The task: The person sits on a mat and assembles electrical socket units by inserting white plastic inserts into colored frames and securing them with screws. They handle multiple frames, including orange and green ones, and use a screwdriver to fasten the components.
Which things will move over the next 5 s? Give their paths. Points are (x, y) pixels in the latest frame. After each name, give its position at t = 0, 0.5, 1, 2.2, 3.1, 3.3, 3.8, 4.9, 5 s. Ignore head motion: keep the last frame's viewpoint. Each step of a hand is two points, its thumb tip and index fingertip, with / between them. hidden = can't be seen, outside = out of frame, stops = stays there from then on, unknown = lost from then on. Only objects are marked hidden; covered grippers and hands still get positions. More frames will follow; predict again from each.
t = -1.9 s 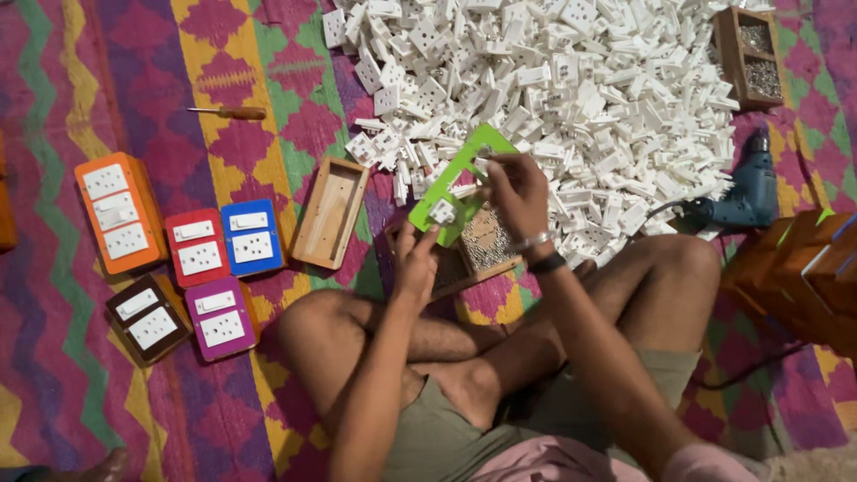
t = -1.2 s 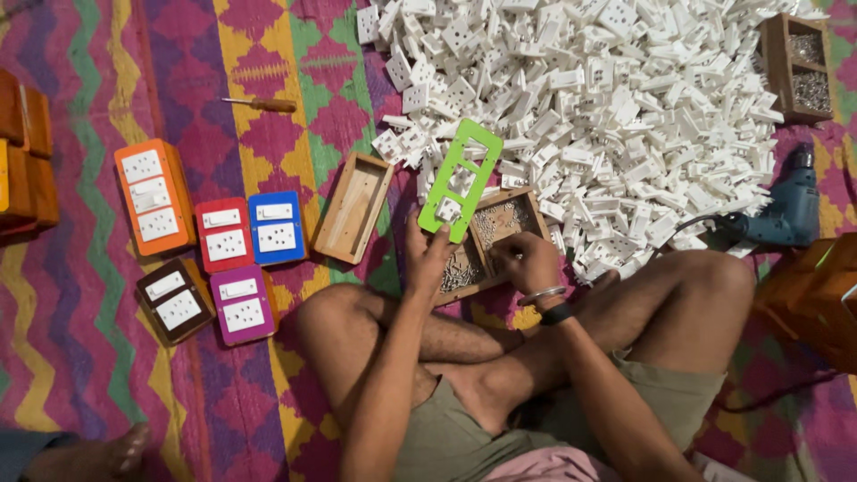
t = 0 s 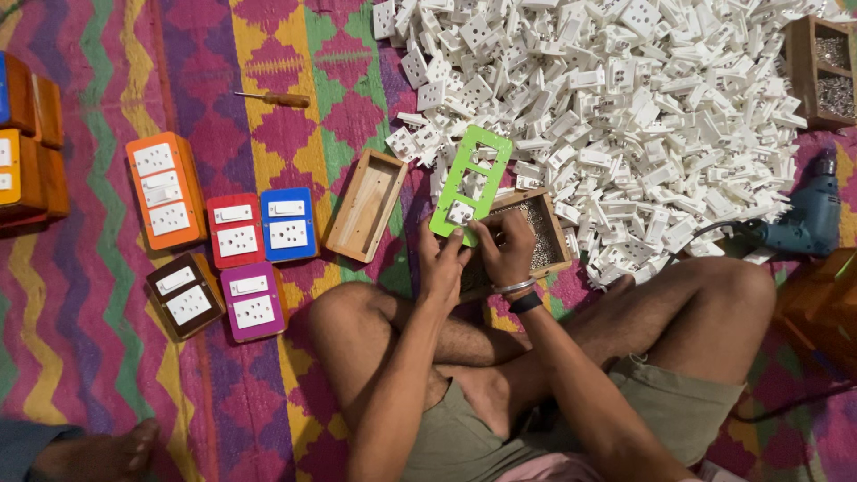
green plastic faceplate: (471, 185) (466, 182) (462, 190) (496, 193) stops
white socket insert: (461, 213) (454, 210) (453, 217) (479, 222) (477, 222) (478, 222) (478, 223) (480, 222) hidden
left hand: (460, 233)/(444, 213) (459, 231)/(446, 212) (455, 231)/(444, 215) (472, 238)/(463, 210) stops
right hand: (471, 224)/(486, 219) (473, 254)/(477, 226) (498, 252)/(497, 259) (487, 216)/(488, 210) (481, 216)/(481, 211) (484, 213)/(482, 209) (481, 216)/(483, 213) stops

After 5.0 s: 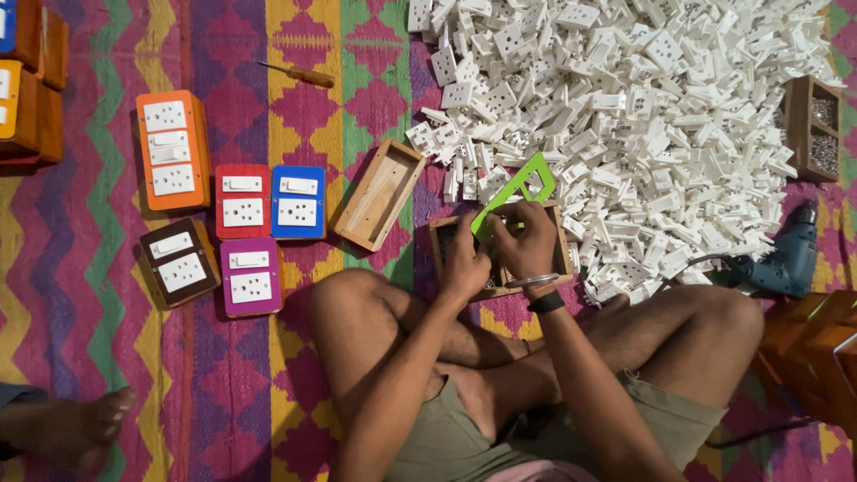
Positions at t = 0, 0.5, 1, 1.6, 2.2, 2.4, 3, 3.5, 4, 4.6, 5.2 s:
green plastic faceplate: (513, 195) (514, 196) (516, 197) (519, 194) (518, 197) (518, 195) (517, 197) (553, 209) (498, 193) (516, 203) (527, 203)
white socket insert: hidden hidden hidden hidden hidden hidden hidden (533, 239) (481, 218) (499, 225) (506, 230)
left hand: (486, 242)/(477, 211) (482, 248)/(477, 212) (485, 251)/(482, 210) (483, 250)/(480, 211) (488, 248)/(487, 211) (485, 246)/(484, 210) (487, 246)/(487, 209) (518, 248)/(516, 220) (477, 229)/(470, 208) (489, 236)/(484, 210) (497, 241)/(494, 212)
right hand: (494, 218)/(501, 214) (499, 203)/(504, 213) (502, 207)/(509, 210) (507, 210)/(522, 210) (510, 208)/(521, 209) (505, 215)/(518, 212) (504, 215)/(510, 214) (549, 237)/(546, 232) (517, 269)/(511, 263) (517, 260)/(521, 256) (517, 221)/(515, 218)

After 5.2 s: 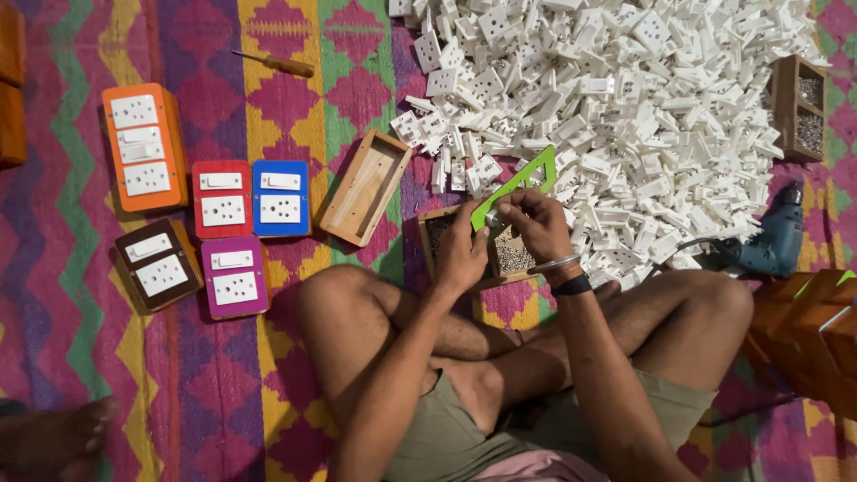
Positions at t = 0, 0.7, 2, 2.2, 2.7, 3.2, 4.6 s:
green plastic faceplate: (514, 189) (510, 186) (517, 184) (524, 190) (463, 186) (478, 198) (481, 215)
white socket insert: (494, 217) (491, 215) (496, 212) (497, 211) (442, 221) hidden hidden
white switch insert: hidden hidden hidden hidden hidden (502, 206) (487, 219)
left hand: (485, 228)/(481, 200) (485, 228)/(478, 201) (482, 233)/(483, 201) (479, 228)/(495, 200) (461, 224)/(423, 174) (450, 230)/(454, 177) (455, 240)/(463, 188)
right hand: (505, 207)/(503, 204) (505, 202)/(504, 197) (515, 196)/(525, 194) (529, 195)/(523, 193) (569, 138)/(588, 111) (517, 207)/(513, 194) (517, 211)/(508, 198)

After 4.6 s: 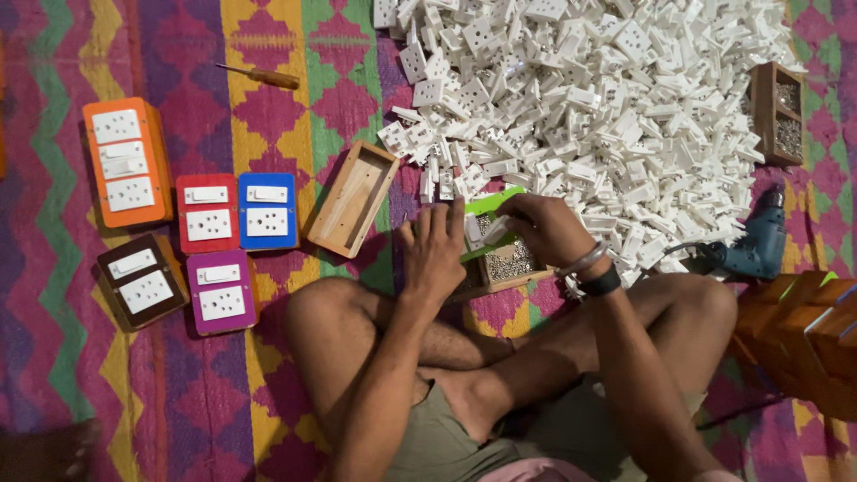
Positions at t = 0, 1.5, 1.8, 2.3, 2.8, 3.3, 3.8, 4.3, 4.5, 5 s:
green plastic faceplate: (475, 226) (462, 212) stops
white switch insert: (482, 230) (459, 213) stops
left hand: (450, 251)/(457, 199) (447, 239)/(431, 187) (444, 242)/(433, 189) (438, 241)/(437, 193) (445, 231)/(430, 185) (438, 235)/(427, 187) (439, 235)/(437, 188) (438, 238)/(434, 190) (438, 236)/(424, 189) (440, 234)/(431, 190)
right hand: (511, 222)/(502, 209) (462, 277)/(459, 272) (468, 270)/(466, 261) (487, 228)/(482, 225) (473, 234)/(488, 239) (463, 271)/(459, 263) (476, 230)/(470, 227) (466, 227)/(484, 237) (468, 246)/(479, 248) (466, 259)/(466, 256)

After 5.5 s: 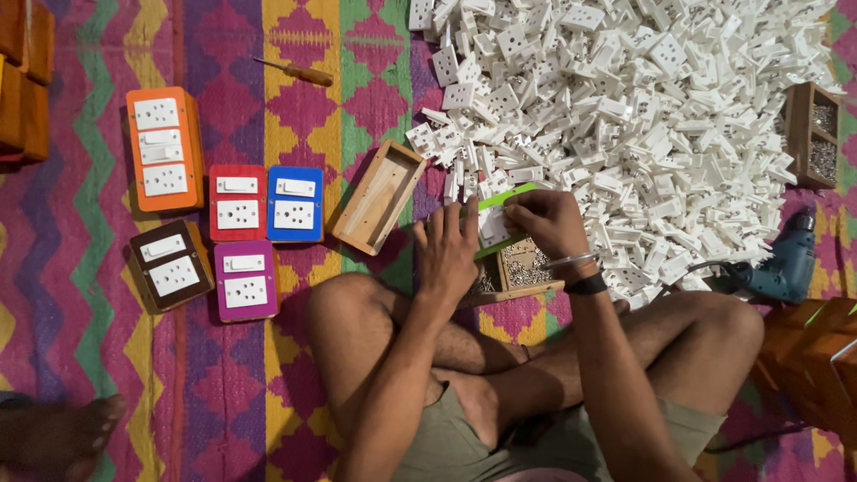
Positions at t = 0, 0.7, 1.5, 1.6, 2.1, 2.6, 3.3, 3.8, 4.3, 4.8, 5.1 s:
green plastic faceplate: (493, 222) (488, 224) (489, 222) (485, 225) (488, 225) (488, 228) (477, 212) (478, 218) stops
white switch insert: (493, 224) (490, 225) (490, 222) (486, 226) (489, 225) (490, 229) (477, 212) (478, 218) stops
left hand: (458, 248)/(469, 198) (462, 246)/(470, 198) (465, 254)/(467, 200) (463, 252)/(467, 200) (458, 241)/(467, 199) (459, 243)/(468, 199) (455, 234)/(449, 189) (451, 237)/(452, 191) stops
right hand: (512, 206)/(508, 204) (500, 208)/(501, 201) (494, 202)/(501, 188) (495, 208)/(498, 179) (495, 209)/(493, 202) (494, 211)/(492, 204) (464, 284)/(476, 271) (491, 257)/(489, 257) (490, 235)/(494, 238) (483, 210)/(480, 207) (480, 210)/(481, 203)

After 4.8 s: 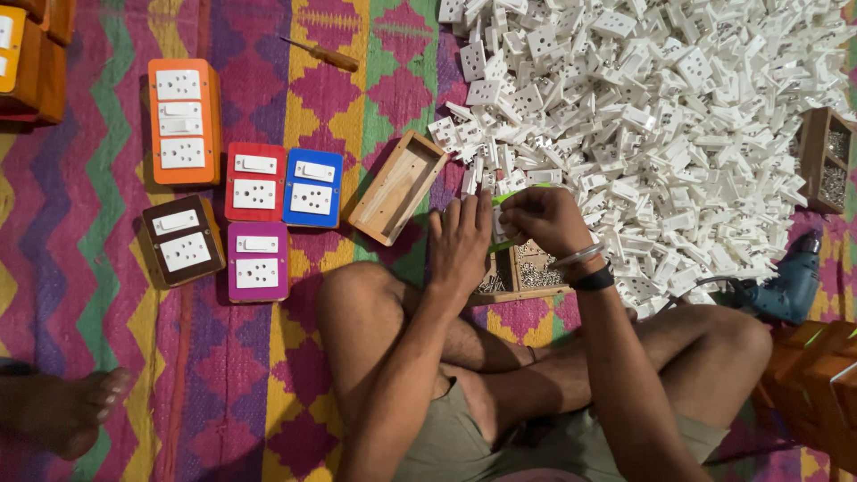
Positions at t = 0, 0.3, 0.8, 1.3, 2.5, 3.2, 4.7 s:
green plastic faceplate: (501, 222) (501, 224) (500, 229) (504, 230) (545, 252) (519, 220) (528, 218)
white socket insert: hidden hidden hidden hidden (530, 280) (500, 250) (507, 247)
white switch insert: (499, 224) (502, 225) (502, 231) (505, 233) (553, 250) (519, 220) (528, 219)
left hand: (465, 240)/(482, 191) (469, 238)/(484, 191) (469, 246)/(485, 199) (475, 244)/(487, 203) (547, 302)/(571, 250) (497, 248)/(520, 229) (501, 246)/(519, 237)
right hand: (508, 213)/(504, 210) (505, 212)/(506, 205) (505, 214)/(507, 210) (499, 216)/(517, 202) (587, 220)/(577, 206) (560, 254)/(559, 241) (553, 222)/(545, 226)

